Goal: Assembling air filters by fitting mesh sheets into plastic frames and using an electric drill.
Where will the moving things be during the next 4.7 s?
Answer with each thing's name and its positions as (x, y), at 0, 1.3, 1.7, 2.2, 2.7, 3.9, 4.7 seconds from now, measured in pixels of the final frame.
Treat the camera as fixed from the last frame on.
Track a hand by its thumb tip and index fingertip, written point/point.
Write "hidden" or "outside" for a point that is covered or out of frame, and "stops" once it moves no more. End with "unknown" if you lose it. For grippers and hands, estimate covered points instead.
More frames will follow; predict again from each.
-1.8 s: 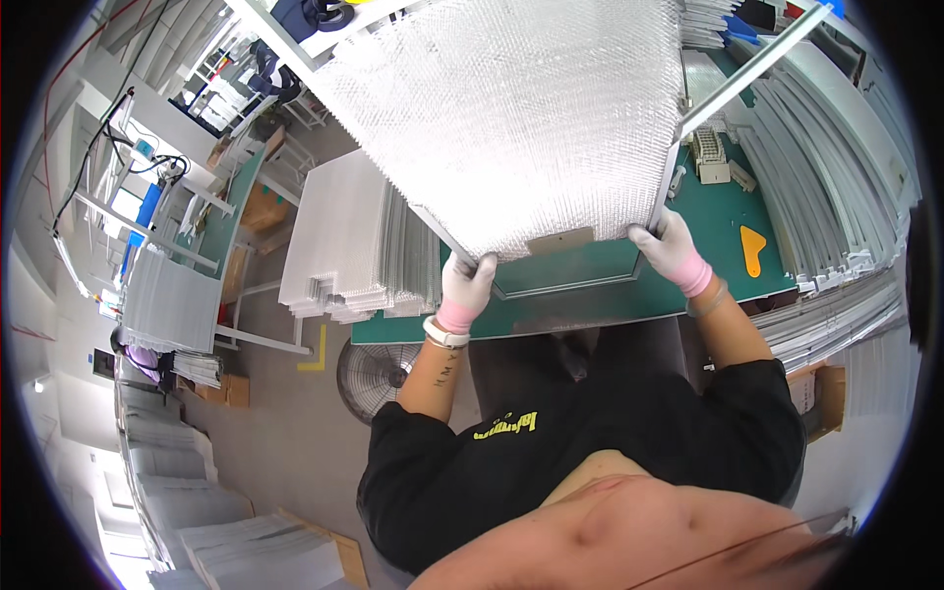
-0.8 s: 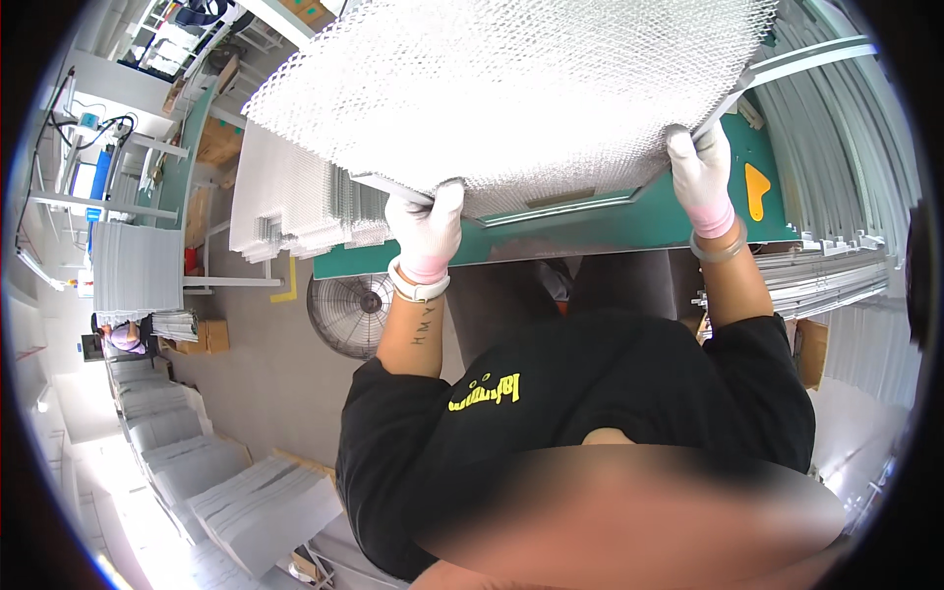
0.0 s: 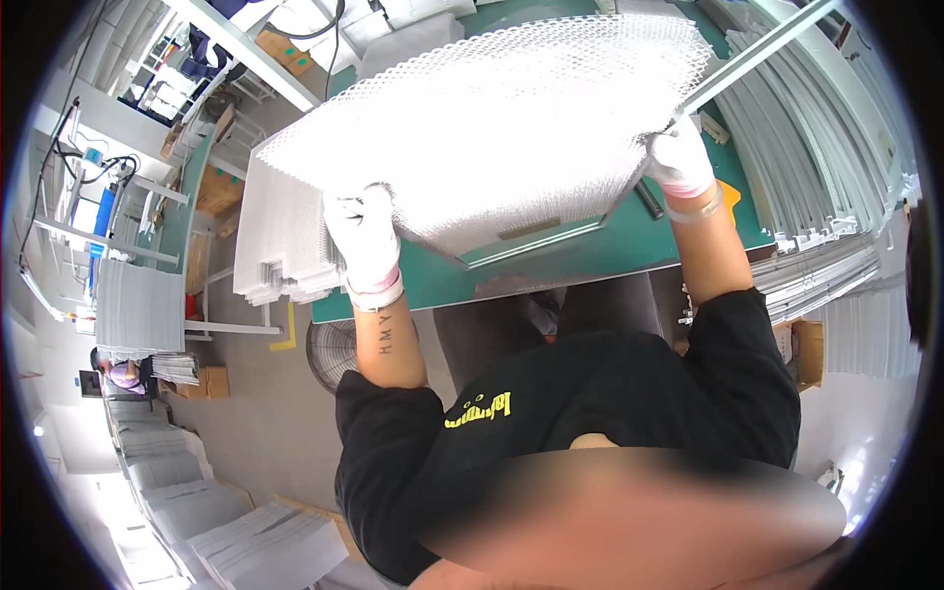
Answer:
silver mesh sheet: (501, 133) (509, 179) (517, 183) (515, 176) (516, 181) (485, 205) (507, 205)
gray filter frame: (631, 184) (615, 191) (630, 176) (622, 182) (622, 178) (594, 158) (591, 146)
left hand: (377, 188)/(364, 168) (428, 227)/(420, 214) (385, 209)/(381, 191) (372, 209)/(377, 192) (368, 213)/(383, 208) (322, 248)/(319, 219) (323, 248)/(327, 215)
right hand: (636, 135)/(611, 83) (624, 154)/(619, 128) (643, 110)/(632, 84) (631, 119)/(637, 90) (615, 143)/(620, 130) (598, 175)/(612, 144) (603, 157)/(596, 131)

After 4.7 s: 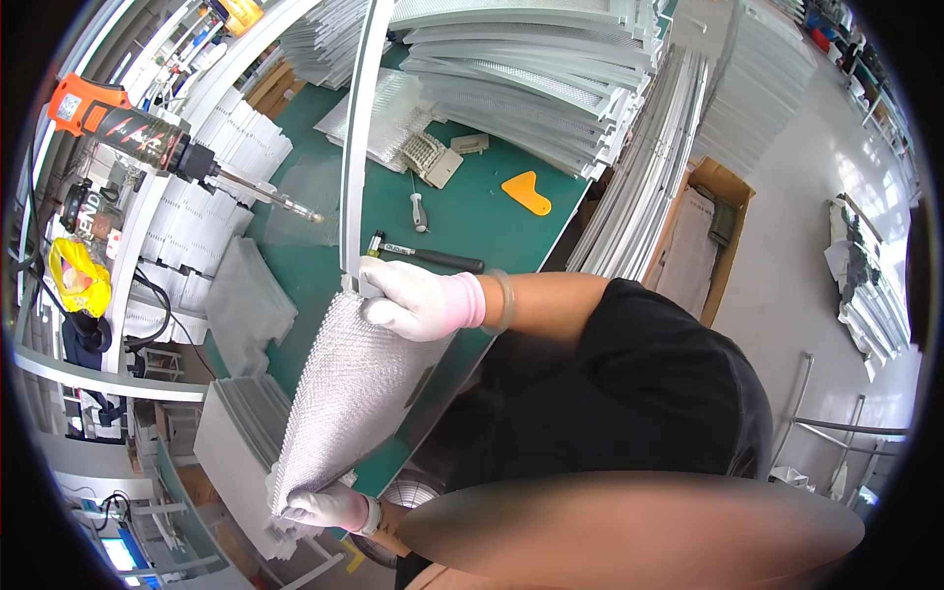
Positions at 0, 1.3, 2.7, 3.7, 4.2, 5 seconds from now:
silver mesh sheet: (351, 391) (335, 372) (334, 383) stops
gray filter frame: (369, 292) (382, 269) (386, 307) (386, 308) (384, 311) (370, 309)
left hand: (281, 501)/(266, 476) (269, 468)/(270, 453) (281, 474)/(285, 459) (289, 482)/(293, 463) (283, 475)/(273, 451) (289, 479)/(294, 458)
right hand: (366, 313)/(352, 291) (381, 283)/(366, 263) (357, 259)/(344, 261) (361, 260)/(340, 250) (352, 260)/(341, 251) (350, 280)/(343, 237)

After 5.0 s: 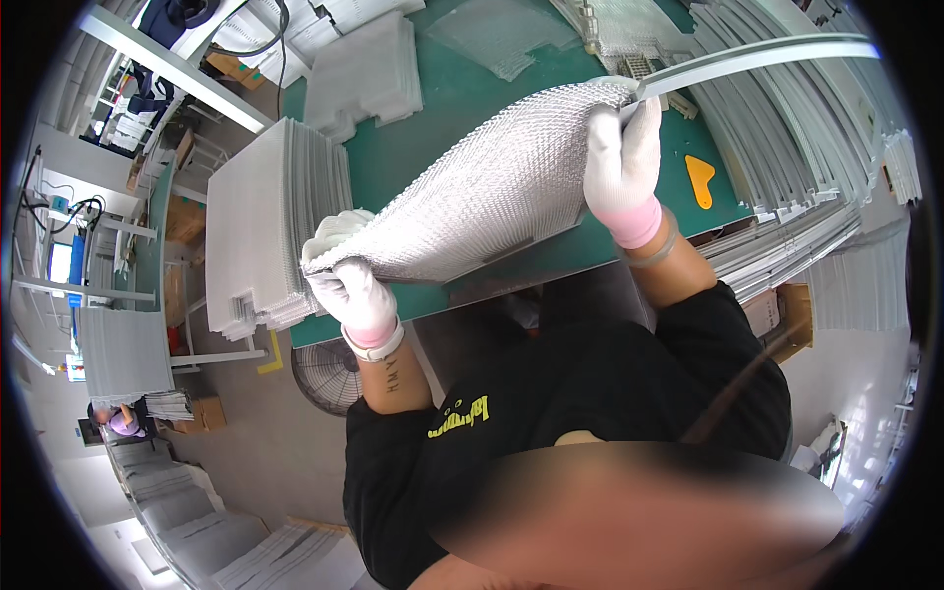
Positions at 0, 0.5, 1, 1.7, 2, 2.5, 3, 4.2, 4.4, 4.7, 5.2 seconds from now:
silver mesh sheet: (487, 192) (494, 202) (515, 210) (482, 207) (511, 266) (561, 374) (566, 378) (509, 213) (489, 196) (489, 197) (485, 221)
gray filter frame: (605, 155) (619, 169) (606, 172) (602, 183) (570, 212) (622, 274) (636, 284) (601, 187) (606, 179) (459, 98) (449, 167)
left hand: (343, 263)/(359, 242) (344, 276)/(354, 254) (408, 289)/(393, 283) (376, 255)/(357, 245) (416, 343)/(422, 315) (513, 359)/(543, 296) (554, 285)/(562, 252) (391, 270)/(386, 262) (375, 244)/(370, 236) (385, 236)/(379, 223) (373, 233)/(369, 213)
right hand: (583, 115)/(608, 77) (635, 118)/(590, 99) (650, 119)/(636, 98) (610, 126)/(603, 119) (658, 212)/(661, 224) (681, 379)/(699, 351) (680, 381)/(697, 355) (614, 173)/(684, 101) (601, 141)/(709, 47) (623, 130)/(593, 74) (613, 132)/(544, 121)

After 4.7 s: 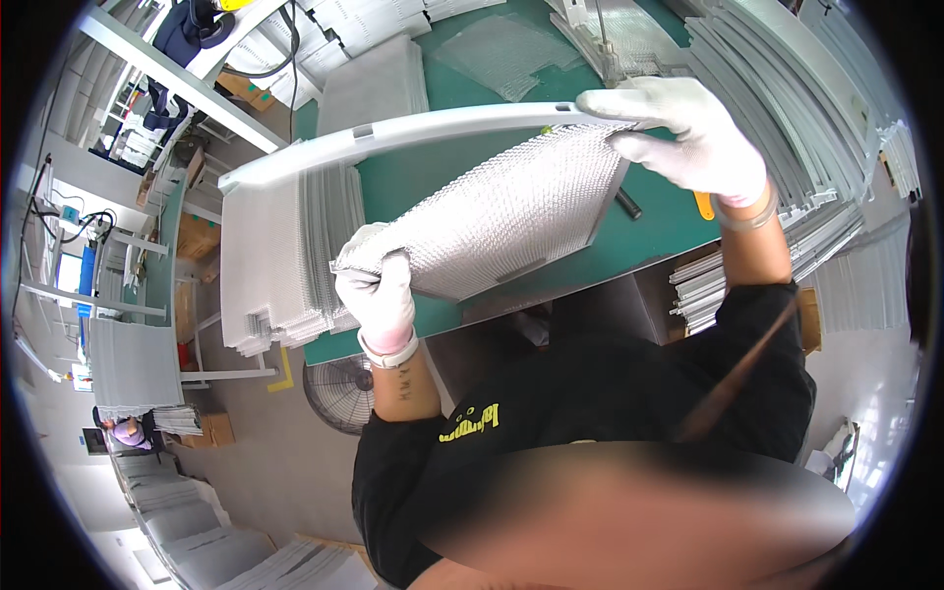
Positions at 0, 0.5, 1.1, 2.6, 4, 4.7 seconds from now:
silver mesh sheet: (501, 214) (498, 236) (476, 263) (446, 255) (530, 316) (546, 183)
gray filter frame: (472, 121) (464, 186) (429, 230) (402, 207) (538, 366) (564, 138)
left hand: (401, 252)/(396, 240) (391, 249)/(387, 230) (410, 257)/(310, 248) (357, 240)/(337, 228) (411, 418)/(397, 408) (510, 182)/(519, 145)
right hand: (626, 147)/(596, 95) (616, 149)/(552, 142) (530, 204)/(479, 209) (495, 181)/(425, 180) (692, 316)/(688, 282) (656, 144)/(652, 112)

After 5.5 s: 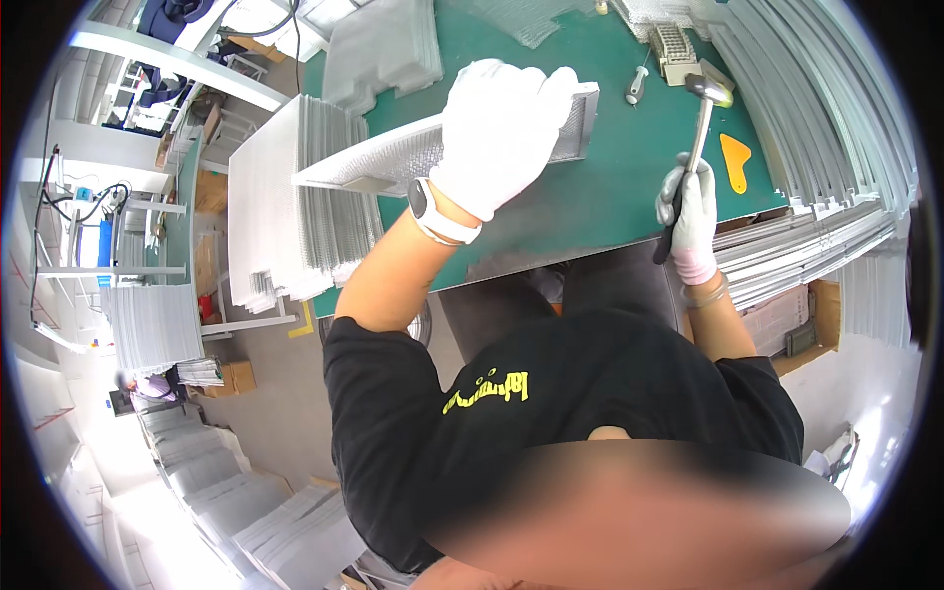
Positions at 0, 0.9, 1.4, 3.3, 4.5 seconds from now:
silver mesh sheet: (420, 155) (418, 134) (430, 124) (427, 102) (431, 104)
gray filter frame: (420, 130) (418, 106) (429, 91) (425, 66) (429, 67)
black-handled mallet: (690, 162) (707, 137) (709, 1) (645, 160) (645, 160)
left hand: (551, 103)/(560, 79) (583, 95)/(557, 78) (587, 82)/(563, 59) (598, 77)/(579, 67) (592, 83)/(575, 57)
right hand: (687, 172)/(676, 154) (692, 157)/(702, 110) (785, 112)/(767, 18) unknown

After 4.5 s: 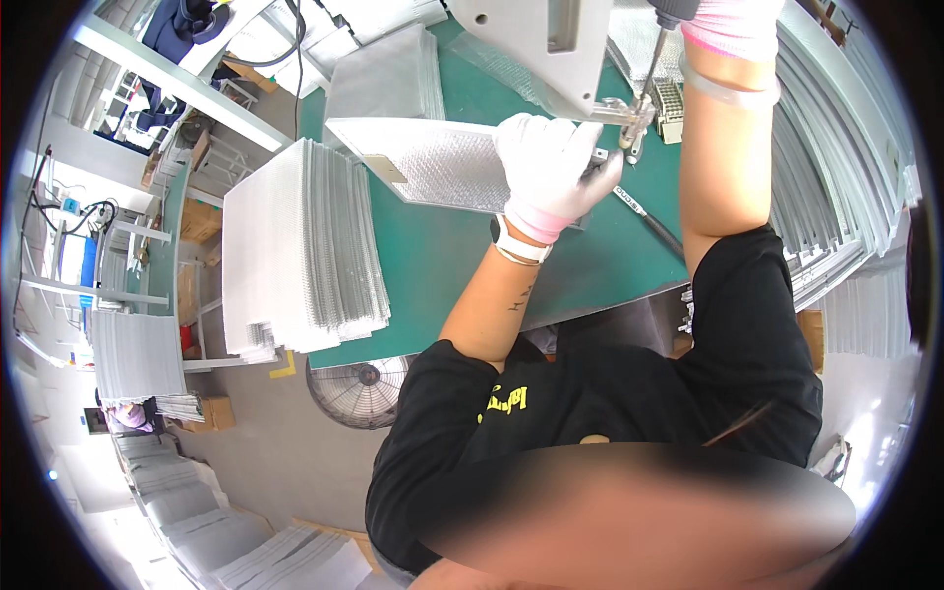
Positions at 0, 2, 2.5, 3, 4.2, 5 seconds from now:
silver mesh sheet: (450, 165) (443, 180) (439, 188) (434, 196) (426, 220) (492, 321)
gray filter frame: (450, 125) (444, 158) (439, 161) (434, 164) (422, 197) (492, 321)
orange electric drill with screw feeder: (664, 15) (710, 71) (679, 77) (793, 61) hidden (659, 35)
left hand: (608, 152)/(597, 127) (574, 192)/(575, 178) (573, 190)/(570, 163) (604, 186)/(581, 164) (602, 216)/(581, 216) (480, 106)/(336, 20)

